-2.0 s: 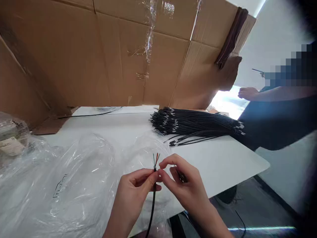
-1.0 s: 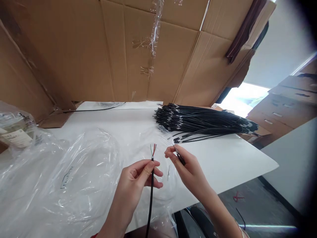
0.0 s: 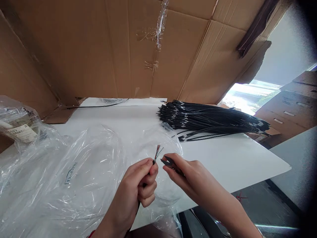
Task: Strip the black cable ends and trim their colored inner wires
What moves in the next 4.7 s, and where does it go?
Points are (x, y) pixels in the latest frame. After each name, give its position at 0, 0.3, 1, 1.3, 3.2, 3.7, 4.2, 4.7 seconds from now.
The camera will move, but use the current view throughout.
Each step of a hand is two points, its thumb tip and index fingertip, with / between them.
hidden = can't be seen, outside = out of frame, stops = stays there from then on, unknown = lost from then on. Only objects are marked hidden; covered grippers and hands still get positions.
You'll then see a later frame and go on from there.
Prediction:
black cable with colored inner wires: (153, 163) (154, 163) (158, 162) (159, 164) hidden hidden outside outside
small black thread snips: (172, 165) (170, 169) (181, 168) (180, 167) hidden hidden outside outside
left hand: (154, 156)/(151, 176) (158, 159)/(157, 177) (161, 160)/(157, 182) (159, 160)/(161, 180) unknown
right hand: (165, 168)/(162, 163) (165, 173)/(161, 168) (160, 164)/(162, 170) (162, 164)/(166, 172) unknown

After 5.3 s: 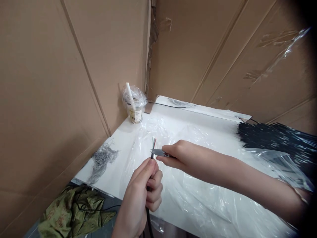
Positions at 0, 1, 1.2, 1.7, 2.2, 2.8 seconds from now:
black cable with colored inner wires: (152, 157) (155, 159) (156, 159) (157, 159) stops
left hand: (160, 155)/(150, 177) (160, 157)/(153, 173) (162, 159)/(154, 172) (164, 159)/(154, 174) (165, 160)/(156, 175) (164, 163)/(154, 175)
right hand: (156, 161)/(177, 164) (160, 158)/(175, 166) (163, 158)/(173, 165) (161, 168)/(173, 169) (174, 171)/(176, 161) (166, 162)/(168, 162)

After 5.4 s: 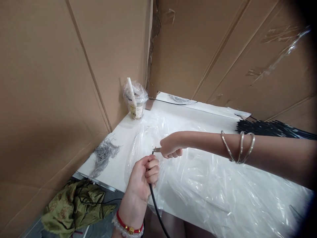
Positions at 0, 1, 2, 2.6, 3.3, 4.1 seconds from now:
black cable with colored inner wires: (152, 190) (166, 166) (181, 149) (227, 210) (165, 180) (164, 181)
small black thread snips: (158, 150) (191, 133) hidden (240, 136) (191, 133) (183, 158)
left hand: (154, 149)/(149, 160) (172, 158)/(166, 179) (184, 204)/(189, 229) (188, 170)/(211, 178) (174, 156)/(179, 164) (174, 158)/(177, 170)
right hand: (150, 148)/(153, 148) (172, 146)/(172, 148) (214, 43)/(229, 57) (207, 150)/(205, 149) (177, 139)/(183, 145) (187, 164)/(195, 172)

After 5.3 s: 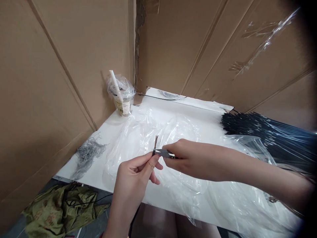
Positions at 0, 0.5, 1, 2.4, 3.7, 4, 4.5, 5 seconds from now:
black cable with colored inner wires: (153, 155) (151, 152) (152, 153) (174, 165) (200, 197) outside (256, 222) (255, 228)
small black thread snips: (166, 154) (172, 140) (170, 144) (194, 144) (276, 225) outside outside outside
left hand: (158, 154)/(161, 169) (158, 151)/(160, 157) (157, 153)/(159, 152) (176, 162)/(181, 180) (206, 184)/(219, 204) (274, 232)/outside (261, 221)/outside (264, 228)/outside
right hand: (167, 161)/(171, 169) (159, 150)/(160, 153) (158, 151)/(160, 157) (176, 155)/(178, 158) (285, 237)/(244, 230) outside (264, 227)/(262, 223) (250, 226)/(266, 231)

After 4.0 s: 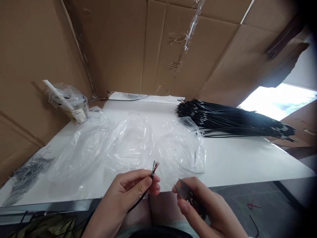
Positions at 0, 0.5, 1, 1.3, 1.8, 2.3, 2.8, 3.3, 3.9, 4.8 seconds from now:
black cable with colored inner wires: (146, 192) (161, 173) (159, 177) (155, 173) (154, 175) (153, 178) (154, 177) (157, 180) (145, 186) (190, 162)
small black thread snips: (189, 198) (183, 178) (174, 180) (177, 182) (176, 182) (172, 183) (175, 183) (172, 186) (167, 179) (197, 164)
left hand: (155, 173)/(160, 180) (163, 171)/(165, 187) (162, 174)/(160, 195) (159, 172)/(160, 187) (157, 177)/(163, 189) (151, 181)/(158, 197) (157, 178)/(157, 199) (158, 180)/(164, 194) (150, 171)/(157, 179) (191, 164)/(196, 181)
right hand: (178, 193)/(172, 193) (165, 174)/(163, 172) (161, 178)/(162, 176) (160, 179)/(160, 173) (164, 180)/(158, 176) (161, 179)/(157, 178) (158, 175)/(157, 174) (160, 183)/(159, 183) (158, 180)/(168, 195) (193, 165)/(201, 178)

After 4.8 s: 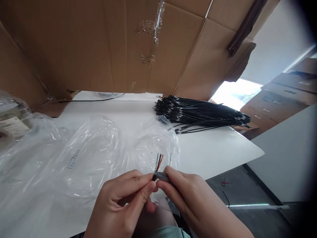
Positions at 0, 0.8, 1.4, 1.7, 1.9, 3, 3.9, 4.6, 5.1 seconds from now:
black cable with colored inner wires: (154, 178) (159, 156) (160, 158) (160, 158) (159, 158) (156, 175) (157, 161) (160, 160) (161, 159)
small black thread snips: (164, 177) (178, 159) (173, 159) (171, 159) (182, 159) (180, 166) (179, 165) (170, 164) (171, 163)
left hand: (154, 182)/(159, 205) (161, 156)/(163, 158) (162, 159)/(163, 163) (162, 160)/(164, 162) (161, 160)/(162, 163) (159, 165)/(164, 171) (160, 163)/(160, 166) (160, 162)/(164, 161) (161, 161)/(165, 161)
right hand: (159, 180)/(168, 195) (168, 160)/(176, 167) (167, 162)/(178, 169) (166, 163)/(180, 172) (169, 160)/(179, 166) (170, 165)/(167, 163) (167, 165)/(171, 169) (164, 167)/(174, 178) (165, 165)/(173, 176)

